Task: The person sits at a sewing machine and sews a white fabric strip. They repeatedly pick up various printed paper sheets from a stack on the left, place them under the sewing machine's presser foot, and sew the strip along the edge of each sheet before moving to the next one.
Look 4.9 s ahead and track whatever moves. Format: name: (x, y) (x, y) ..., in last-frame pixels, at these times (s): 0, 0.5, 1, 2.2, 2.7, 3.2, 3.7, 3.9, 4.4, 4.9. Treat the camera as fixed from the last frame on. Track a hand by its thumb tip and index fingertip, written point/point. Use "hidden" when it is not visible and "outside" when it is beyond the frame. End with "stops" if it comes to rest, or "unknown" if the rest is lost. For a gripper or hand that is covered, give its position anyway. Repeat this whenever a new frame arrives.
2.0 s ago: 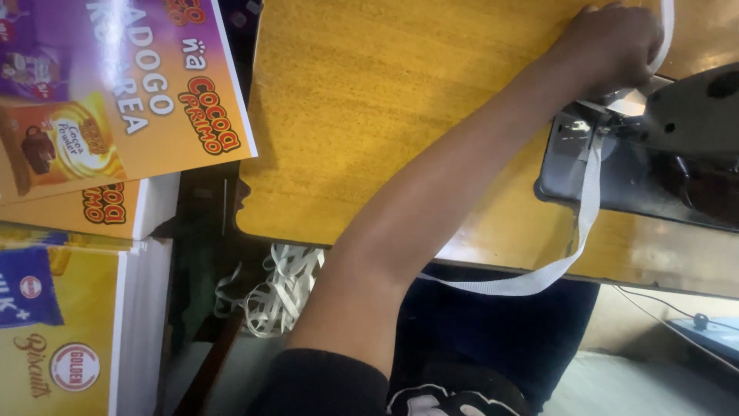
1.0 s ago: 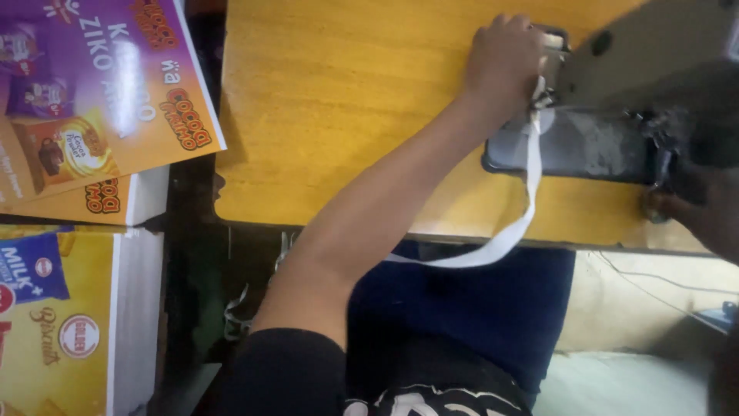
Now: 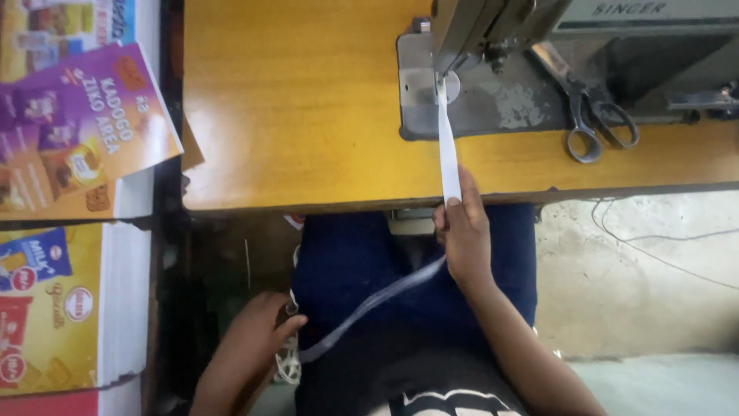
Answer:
left hand: (307, 319)/(298, 303) (447, 155)/(448, 125) (452, 153)/(449, 122) (430, 226)/(428, 218) (373, 229)/(366, 221) (337, 223)/(334, 228) (283, 303)/(275, 297) (356, 261)/(361, 243) (456, 184)/(456, 146) (461, 206)/(457, 186)
right hand: (453, 200)/(459, 167) (447, 211)/(449, 180) (449, 211)/(448, 184) (451, 232)/(444, 198) (455, 235)/(446, 201) (454, 234)/(445, 200) (455, 238)/(451, 201) (454, 239)/(449, 201) (455, 244)/(452, 206) (457, 247)/(452, 216)

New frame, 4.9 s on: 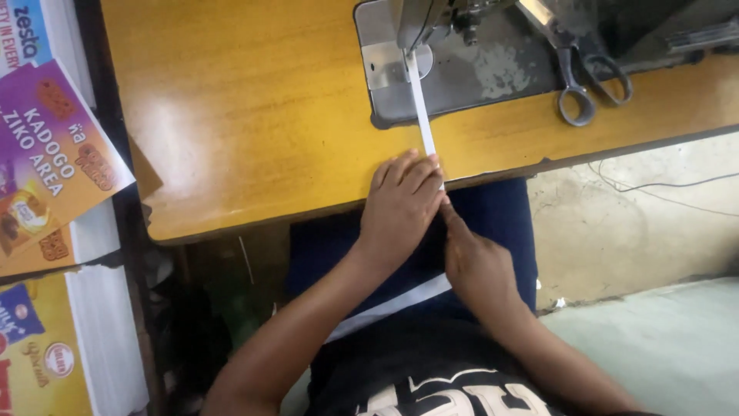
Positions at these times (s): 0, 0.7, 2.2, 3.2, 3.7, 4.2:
long white fabric strip: (439, 183) (432, 164) (435, 140) (432, 171) stops
purple and orange Kadogo cocoa sheet: (35, 156) (35, 156) (35, 156) (4, 184) outside outside
left hand: (450, 193)/(443, 171) (428, 177)/(435, 166) (420, 115)/(424, 109) (128, 131)/(42, 115) (79, 196)/(47, 175) (94, 167)/outside
right hand: (450, 236)/(441, 203) (442, 213)/(436, 176) (434, 146)/(424, 119) (440, 202)/(438, 166) stops

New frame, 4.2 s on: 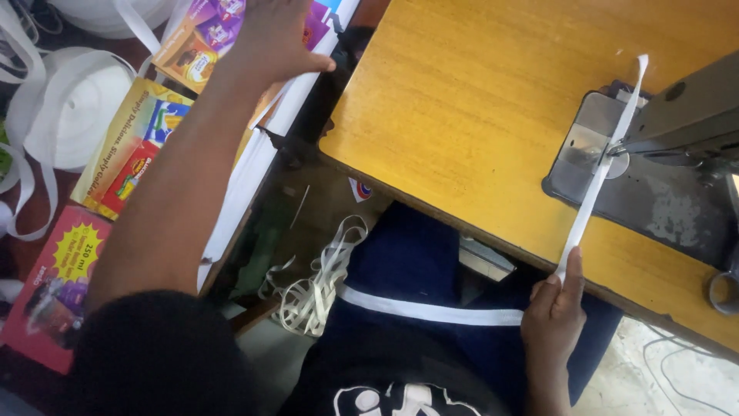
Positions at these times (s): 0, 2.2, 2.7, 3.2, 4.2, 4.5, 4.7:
long white fabric strip: (569, 248) (571, 252) (574, 253) (577, 268) (572, 256) (573, 253) (572, 249)
red tomato paste sachet sheet: hidden hidden (505, 180) (526, 186) (520, 183) (526, 176) (529, 164)
purple and orange Kadogo cocoa sheet: (237, 40) (259, 46) stops
right hand: (557, 281)/(576, 252) (562, 277)/(575, 260) (569, 271)/(582, 244) (582, 275)/(585, 246) (555, 288)/(567, 257) (561, 286)/(573, 254) (565, 274)/(581, 241)

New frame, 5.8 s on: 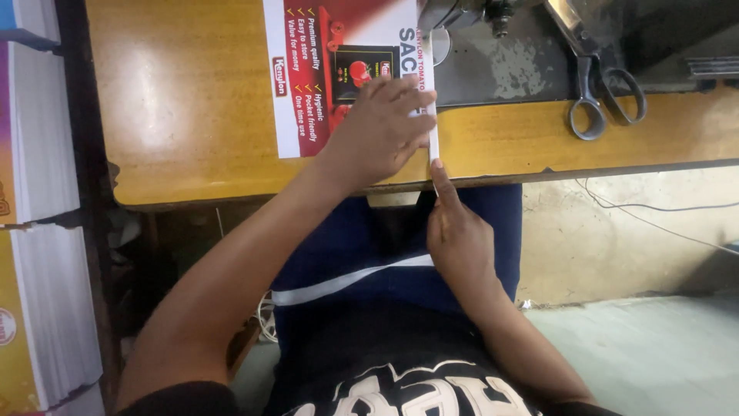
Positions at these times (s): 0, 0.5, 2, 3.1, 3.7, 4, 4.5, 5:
long white fabric strip: (435, 156) (436, 151) (438, 155) (432, 159) (435, 168) (438, 171) (439, 173) (436, 190)
red tomato paste sachet sheet: (350, 67) (348, 56) outside (329, 4) stops
blue and yellow Zesta sheet: outside outside outside outside outside outside outside (285, 90)
left hand: (425, 140)/(431, 128) (406, 149)/(426, 145) (410, 74)/(428, 60) (439, 117)/(429, 94) (381, 158)/(378, 141) outside outside (339, 132)/(340, 114)
right hand: (441, 208)/(436, 164) (443, 196)/(434, 156) (437, 98)/(424, 73) (438, 217)/(438, 176) (435, 219)/(434, 178) (440, 221)/(441, 182) stops

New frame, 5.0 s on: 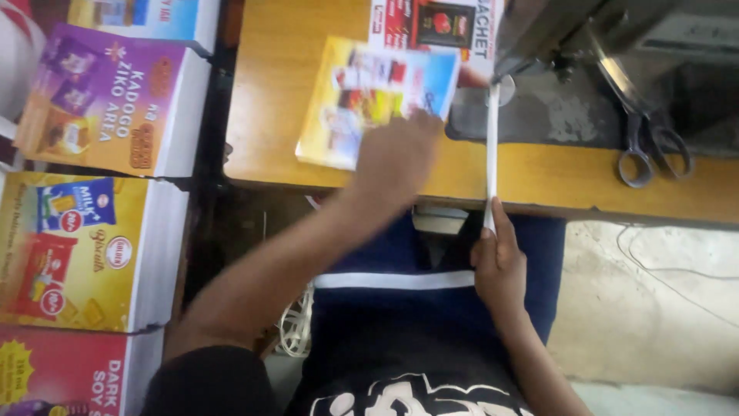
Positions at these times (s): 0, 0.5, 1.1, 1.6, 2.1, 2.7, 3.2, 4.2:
blue and yellow Zesta sheet: (376, 107) (432, 174) (432, 155) (433, 157) (428, 158) (431, 142) (429, 118) (429, 103)
left hand: (414, 146)/(416, 132) (514, 234)/(489, 210) (487, 184)/(483, 165) (492, 183)/(482, 169) (493, 178)/(498, 153) (502, 173)/(495, 143) (494, 152)/(492, 120) (476, 157)/(489, 153)
right hand: (488, 234)/(494, 200) (509, 227)/(499, 199) (494, 232)/(500, 201) (495, 235)/(501, 201) (485, 246)/(492, 204) (487, 237)/(490, 198) (487, 213)/(495, 179) (480, 218)/(490, 190)

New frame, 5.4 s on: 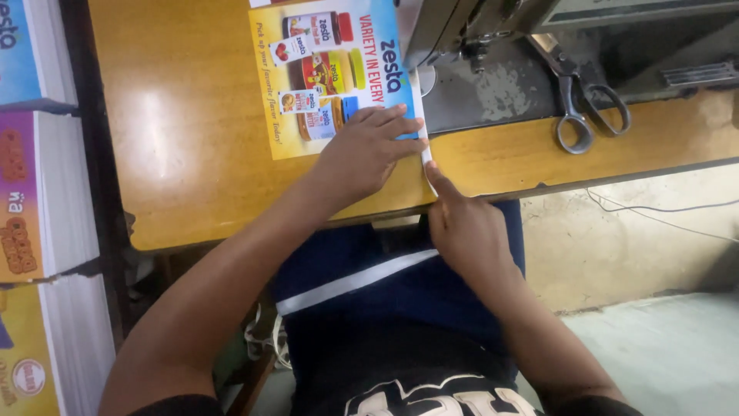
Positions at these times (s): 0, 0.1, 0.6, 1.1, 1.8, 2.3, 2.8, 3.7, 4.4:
long white fabric strip: (428, 168) (428, 161) (423, 129) (435, 149) (433, 175) (437, 189) (434, 187) (436, 203) (430, 159)
blue and yellow Zesta sheet: (336, 74) (336, 65) (321, 28) (324, 40) stops
purple and orange Kadogo cocoa sheet: (18, 194) (18, 194) (18, 194) (18, 194) (18, 194) (18, 194) (18, 194) (40, 92) (351, 177)
left hand: (401, 155)/(419, 151) (399, 147)/(420, 143) (390, 121)/(416, 111) (412, 123)/(432, 112) (435, 135)/(423, 122) (440, 186)/(436, 168) (205, 158)/(173, 123) (58, 164)/(68, 157) (441, 209)/(432, 200)
right hand: (438, 203)/(429, 166) (434, 194)/(426, 159) (431, 167)/(422, 133) (444, 169)/(432, 129) (443, 230)/(438, 185) (441, 235)/(435, 199) (438, 236)/(438, 197) (433, 246)/(435, 207) (452, 239)/(427, 223)

